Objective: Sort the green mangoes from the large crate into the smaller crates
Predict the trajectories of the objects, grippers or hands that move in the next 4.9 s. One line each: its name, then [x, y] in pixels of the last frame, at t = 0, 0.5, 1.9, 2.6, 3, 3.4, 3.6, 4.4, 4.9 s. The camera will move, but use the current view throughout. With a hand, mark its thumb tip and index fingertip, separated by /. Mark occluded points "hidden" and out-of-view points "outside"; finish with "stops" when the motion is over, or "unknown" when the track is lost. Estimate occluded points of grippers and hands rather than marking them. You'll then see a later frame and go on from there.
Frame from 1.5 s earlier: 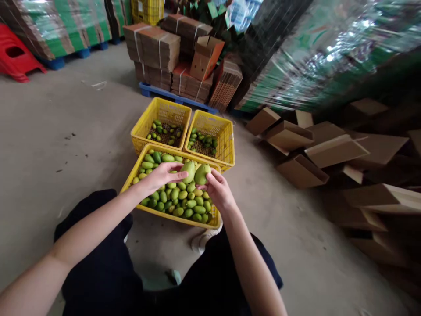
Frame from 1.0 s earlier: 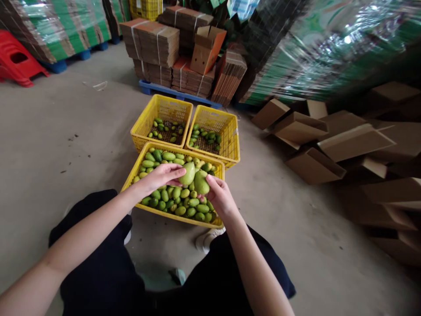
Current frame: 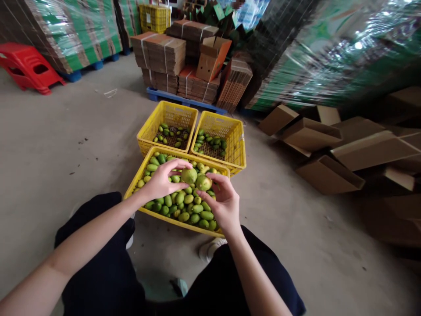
yellow-green mango: [189, 176] [189, 187] [174, 176] [170, 175] [175, 175] [169, 180] [171, 181] [175, 182] [178, 183]
light green mango: [204, 183] [203, 192] [205, 196] [207, 199] [205, 200] [206, 197] [203, 195] [190, 187] [210, 194]
left hand: [191, 186]/[191, 170] [192, 178]/[191, 185] [179, 159]/[183, 164] [175, 164]/[177, 165] [175, 166]/[184, 167] [180, 166]/[174, 173] [181, 169]/[176, 175] [180, 175]/[188, 176] [181, 161]/[182, 181]
right hand: [198, 189]/[206, 178] [208, 179]/[206, 184] [204, 177]/[199, 187] [199, 186]/[204, 189] [200, 182]/[202, 188] [206, 180]/[203, 186] [203, 180]/[200, 183] [181, 183]/[184, 179] [199, 191]/[205, 189]

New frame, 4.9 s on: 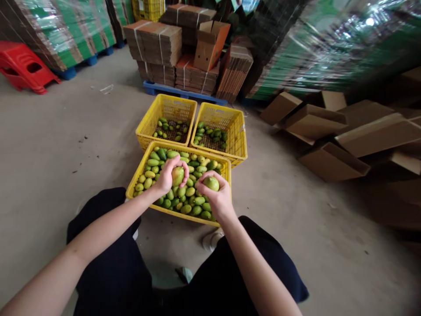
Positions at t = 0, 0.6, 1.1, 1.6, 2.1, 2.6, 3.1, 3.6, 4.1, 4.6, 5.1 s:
yellow-green mango: [178, 176] [182, 188] [180, 182] [182, 168] [182, 165] [180, 163] [180, 163] [189, 167] [187, 163] [178, 168] [176, 166]
light green mango: [210, 184] [206, 198] [210, 189] [211, 185] [209, 181] [212, 181] [211, 181] [208, 176] [207, 174] [208, 181] [211, 181]
left hand: [180, 153]/[182, 173] [189, 171]/[187, 189] [184, 161]/[184, 176] [180, 163]/[189, 166] [179, 157]/[188, 167] [176, 154]/[193, 168] [177, 155]/[192, 168] [193, 173]/[182, 158] [185, 164]/[190, 155] [181, 152]/[184, 161] [179, 148]/[182, 155]
right hand: [198, 182]/[205, 181] [191, 197]/[195, 195] [196, 186]/[214, 178] [210, 169]/[207, 176] [212, 166]/[204, 178] [215, 165]/[204, 177] [212, 167]/[202, 178] [199, 181]/[208, 169] [206, 176]/[211, 171] [209, 165]/[210, 172] [211, 162]/[210, 170]

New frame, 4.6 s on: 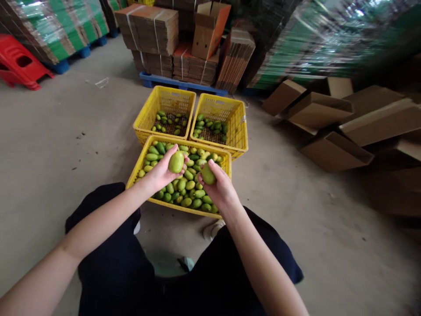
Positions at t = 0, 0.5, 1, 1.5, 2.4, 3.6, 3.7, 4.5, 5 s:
yellow-green mango: [176, 162] [175, 160] [179, 146] [191, 144] [149, 148] hidden hidden hidden hidden
light green mango: [208, 174] [210, 173] [212, 155] [203, 147] [167, 103] hidden hidden hidden hidden
large dark green mango: hidden hidden hidden hidden hidden hidden hidden [213, 160] [231, 169]
left hand: [179, 146]/[182, 154] [177, 141]/[180, 148] [177, 135]/[185, 124] [180, 134]/[187, 126] [142, 142]/[148, 135] [176, 156]/[172, 154] [170, 161]/[166, 156] [198, 150]/[199, 149] [175, 170]/[171, 169]
right hand: [209, 158]/[210, 165] [211, 155]/[209, 163] [219, 139]/[217, 138] [212, 135]/[209, 135] [166, 137]/[164, 140] [201, 197]/[197, 192] [199, 197]/[194, 192] [219, 152]/[214, 153] [230, 155]/[230, 158]

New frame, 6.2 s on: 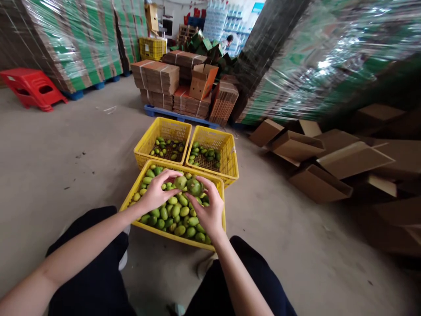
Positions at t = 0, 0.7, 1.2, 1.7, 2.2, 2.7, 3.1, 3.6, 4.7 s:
large dark green mango: [194, 186] [201, 187] [203, 197] [201, 186] [200, 185] [202, 195] [197, 193] [198, 199] [199, 201]
small green mango with dark spot: [180, 183] [182, 179] [187, 192] [186, 185] [184, 175] [169, 180] [171, 187] [177, 186] [172, 189]
left hand: [182, 190]/[182, 177] [181, 178]/[185, 176] [187, 185]/[188, 196] [189, 193]/[186, 179] [179, 175]/[183, 170] [174, 166]/[175, 177] [171, 174]/[178, 178] [178, 174]/[184, 181] [176, 176]/[181, 186]
right hand: [189, 191]/[195, 178] [198, 186]/[204, 180] [204, 182]/[195, 194] [195, 190]/[205, 180] [204, 184]/[203, 177] [198, 186]/[201, 190] [197, 184]/[197, 186] [196, 183]/[196, 189] [196, 184]/[196, 190]

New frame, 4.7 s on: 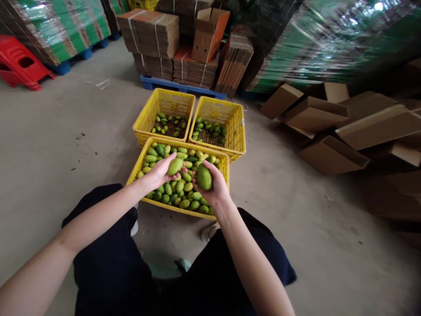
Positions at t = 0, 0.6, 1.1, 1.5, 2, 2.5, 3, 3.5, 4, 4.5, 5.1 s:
large dark green mango: [204, 177] [203, 178] [201, 178] [201, 178] [195, 181] [196, 176] [197, 173] [196, 173] [202, 165] [195, 165] [199, 163]
small green mango with dark spot: [175, 167] [178, 165] [186, 169] [187, 168] [183, 170] [179, 171] [178, 170] [182, 170] [184, 158] stops
left hand: [178, 153]/[184, 163] [181, 152]/[188, 161] [189, 162]/[187, 163] [190, 170]/[189, 160] [188, 170]/[187, 169] [187, 165]/[182, 170] [181, 163]/[185, 168] [182, 164]/[186, 166] [186, 165]/[187, 155] [185, 164]/[183, 153] [188, 163]/[180, 148]
right hand: [201, 160]/[200, 167] [202, 161]/[199, 166] [197, 163]/[197, 167] [196, 164]/[197, 167] [192, 167]/[189, 171] [198, 169]/[190, 167] [198, 167]/[190, 166] [198, 166]/[190, 168] [196, 169]/[203, 157] [200, 170]/[190, 159] [194, 169]/[202, 156]

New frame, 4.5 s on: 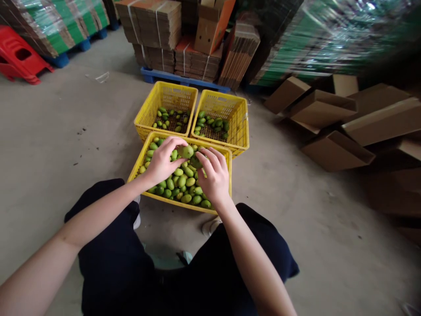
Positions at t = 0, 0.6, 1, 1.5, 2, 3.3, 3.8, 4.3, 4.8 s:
large dark green mango: [198, 160] [203, 157] [211, 162] [211, 165] [206, 166] [204, 150] [203, 143] [203, 145] [232, 170]
small green mango with dark spot: [185, 152] [186, 150] [188, 149] [190, 154] [186, 153] [172, 140] [181, 138] [183, 140] [163, 166]
left hand: [188, 159]/[187, 147] [192, 158]/[183, 142] [185, 148]/[188, 147] [188, 154]/[190, 150] [180, 146]/[187, 146] [171, 134]/[178, 134] [178, 130]/[182, 117] [181, 134]/[186, 123] [163, 162]/[162, 160]
right hand: [204, 165]/[193, 153] [197, 163]/[206, 151] [211, 153]/[211, 154] [210, 152]/[210, 157] [207, 150]/[202, 156] [211, 139]/[209, 133] [216, 133]/[212, 127] [211, 137]/[210, 132] [238, 164]/[234, 157]

